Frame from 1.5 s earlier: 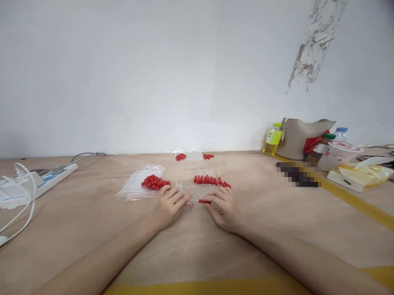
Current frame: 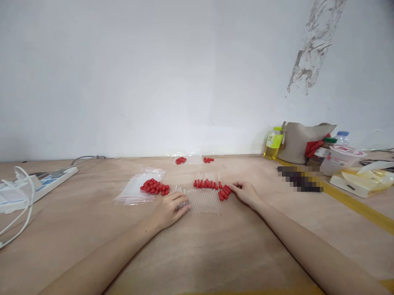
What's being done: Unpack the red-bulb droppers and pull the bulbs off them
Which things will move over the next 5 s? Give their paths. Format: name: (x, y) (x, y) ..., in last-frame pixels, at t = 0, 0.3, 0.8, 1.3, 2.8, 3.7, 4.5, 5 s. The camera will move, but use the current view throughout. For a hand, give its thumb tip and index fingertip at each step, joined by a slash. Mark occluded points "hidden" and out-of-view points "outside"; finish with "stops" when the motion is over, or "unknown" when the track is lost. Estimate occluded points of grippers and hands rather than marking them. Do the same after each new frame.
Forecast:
red dropper bulb: (220, 185) (220, 185) (220, 185) hidden (207, 215) (233, 179) (235, 183) (228, 188)
clear glass dropper tube: (219, 177) (219, 177) (219, 177) hidden (197, 214) (185, 186) (185, 194) hidden
left hand: (188, 204)/(189, 201) (191, 215)/(192, 201) (192, 214)/(195, 200) (192, 217)/(188, 187) (190, 212)/(194, 214) (180, 193)/(186, 188) (192, 214)/(194, 199) (187, 212)/(189, 193)

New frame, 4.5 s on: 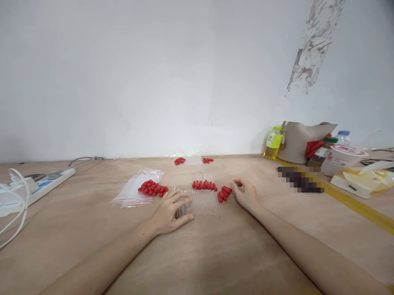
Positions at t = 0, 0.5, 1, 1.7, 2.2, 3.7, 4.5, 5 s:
red dropper bulb: (235, 184) (228, 189) (228, 189) hidden hidden hidden hidden hidden
red dropper bulb: (215, 188) (216, 186) (216, 173) (210, 212) (228, 201) (235, 187) hidden hidden
clear glass dropper tube: (212, 179) (213, 179) (212, 163) (199, 212) (182, 199) (184, 195) hidden hidden
red dropper bulb: (211, 186) (211, 186) (211, 186) (211, 186) (211, 186) (211, 186) (208, 199) (206, 209)
clear glass dropper tube: hidden hidden hidden (208, 178) (208, 178) (208, 178) (201, 195) (196, 209)
left hand: (191, 216)/(193, 201) (185, 214)/(187, 195) (184, 212)/(182, 188) (192, 212)/(195, 213) (175, 204)/(181, 203) (191, 228)/(191, 195) (185, 207)/(180, 183) (190, 211)/(195, 208)
right hand: (233, 182)/(232, 184) (216, 179)/(220, 184) (213, 166)/(214, 171) (208, 213)/(209, 210) (226, 202)/(222, 203) (230, 185)/(229, 189) unknown

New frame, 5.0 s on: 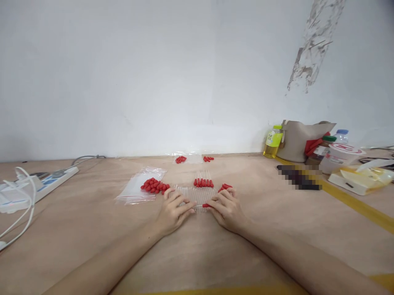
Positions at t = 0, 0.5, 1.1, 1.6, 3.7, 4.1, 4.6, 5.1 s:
red dropper bulb: (207, 206) (205, 210) (212, 207) (237, 175) hidden hidden hidden hidden
clear glass dropper tube: (198, 206) (195, 210) (194, 208) (188, 186) hidden hidden hidden hidden
red dropper bulb: (211, 184) (211, 184) (211, 184) (211, 184) (212, 182) (216, 185) (209, 206) (219, 200)
clear glass dropper tube: (209, 175) (209, 175) (209, 175) (209, 175) (209, 174) (201, 185) (198, 206) (188, 198)
left hand: (192, 208)/(197, 205) (190, 209)/(192, 212) (184, 206)/(187, 208) (181, 193)/(189, 186) (193, 210)/(194, 188) (186, 200)/(187, 183) (194, 205)/(195, 207) (181, 201)/(184, 202)
right hand: (210, 207)/(207, 205) (213, 208)/(210, 210) (220, 206)/(217, 206) (237, 177)/(235, 173) (211, 179)/(213, 180) (214, 186)/(215, 187) (207, 207)/(210, 206) (220, 201)/(218, 203)

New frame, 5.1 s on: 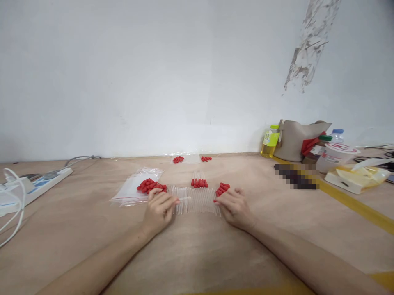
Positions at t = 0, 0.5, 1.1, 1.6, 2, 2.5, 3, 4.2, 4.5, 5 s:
red dropper bulb: (216, 201) (229, 176) (226, 185) (223, 183) hidden hidden hidden hidden hidden hidden
clear glass dropper tube: (184, 199) (185, 188) (185, 195) hidden hidden hidden hidden hidden hidden hidden
red dropper bulb: (206, 184) (206, 184) (206, 184) (206, 184) (203, 182) (209, 191) (202, 203) (225, 181) (229, 178) (234, 181)
clear glass dropper tube: hidden hidden hidden hidden (202, 175) (194, 187) (193, 204) (187, 188) (192, 190) (192, 197)
left hand: (177, 202)/(181, 203) (180, 194)/(186, 190) (192, 209)/(193, 200) (192, 211)/(193, 200) (190, 214)/(189, 194) (184, 198)/(187, 183) (189, 204)/(192, 204) (183, 194)/(190, 191) (193, 196)/(196, 197) (201, 213)/(203, 201)
right hand: (217, 201)/(215, 203) (232, 178)/(232, 176) (223, 186)/(225, 188) (222, 177)/(221, 179) (199, 182)/(205, 185) (214, 192)/(211, 190) (204, 209)/(202, 201) (229, 184)/(227, 178) (231, 181)/(232, 180) (230, 181)/(230, 182)

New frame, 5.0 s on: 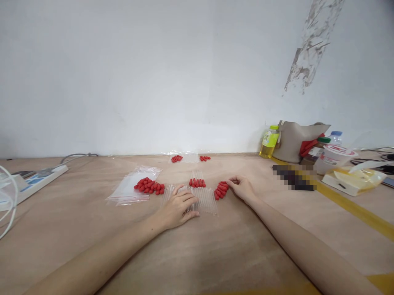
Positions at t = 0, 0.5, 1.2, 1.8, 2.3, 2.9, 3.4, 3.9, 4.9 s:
red dropper bulb: (201, 183) (201, 183) (207, 174) (207, 203) (206, 210) (209, 211) (235, 172) (226, 173) (229, 173)
clear glass dropper tube: hidden hidden (204, 163) (197, 204) (195, 209) (196, 210) (183, 193) (186, 197) hidden
left hand: (199, 213)/(201, 202) (190, 208)/(193, 198) (181, 202)/(185, 195) (190, 205)/(195, 201) (186, 207)/(190, 210) (182, 207)/(187, 209) (182, 195)/(185, 195) (188, 201)/(191, 197) (184, 208)/(190, 197)
right hand: (229, 181)/(229, 182) (225, 176)/(225, 178) (208, 173)/(209, 176) (207, 203)/(204, 201) (208, 210)/(211, 211) (216, 209)/(214, 212) (237, 176)/(235, 170) (225, 174)/(226, 175) (227, 171)/(226, 173)

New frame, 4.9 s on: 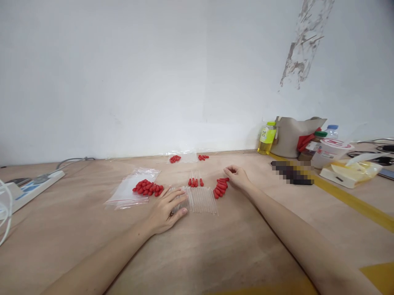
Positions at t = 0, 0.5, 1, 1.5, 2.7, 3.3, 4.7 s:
red dropper bulb: (201, 183) (202, 182) (210, 172) (204, 205) (228, 171) (224, 177) hidden
clear glass dropper tube: (200, 174) (201, 174) (202, 162) (193, 205) (179, 186) (198, 195) hidden
left hand: (184, 209)/(190, 197) (178, 199)/(183, 191) (179, 198)/(181, 184) (191, 204)/(195, 203) (172, 195)/(180, 185) (199, 203)/(202, 195) (171, 193)/(173, 187)
right hand: (225, 170)/(225, 172) (203, 180)/(207, 183) (211, 171)/(213, 176) (205, 205)/(203, 202) (230, 173)/(225, 170) (223, 178)/(224, 178) (190, 178)/(198, 181)

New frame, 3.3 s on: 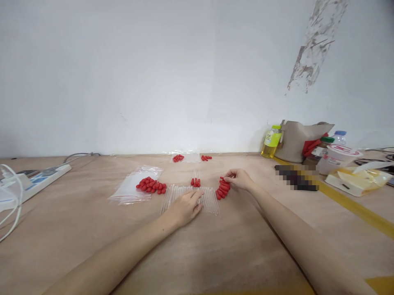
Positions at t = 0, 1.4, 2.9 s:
red dropper bulb: (193, 182) (193, 183) (183, 184)
clear glass dropper tube: (193, 174) (193, 175) (168, 189)
left hand: (201, 203)/(204, 195) (174, 191)/(176, 186) (165, 194)/(170, 193)
right hand: (225, 179)/(226, 179) (192, 178)/(200, 181) (227, 195)/(222, 194)

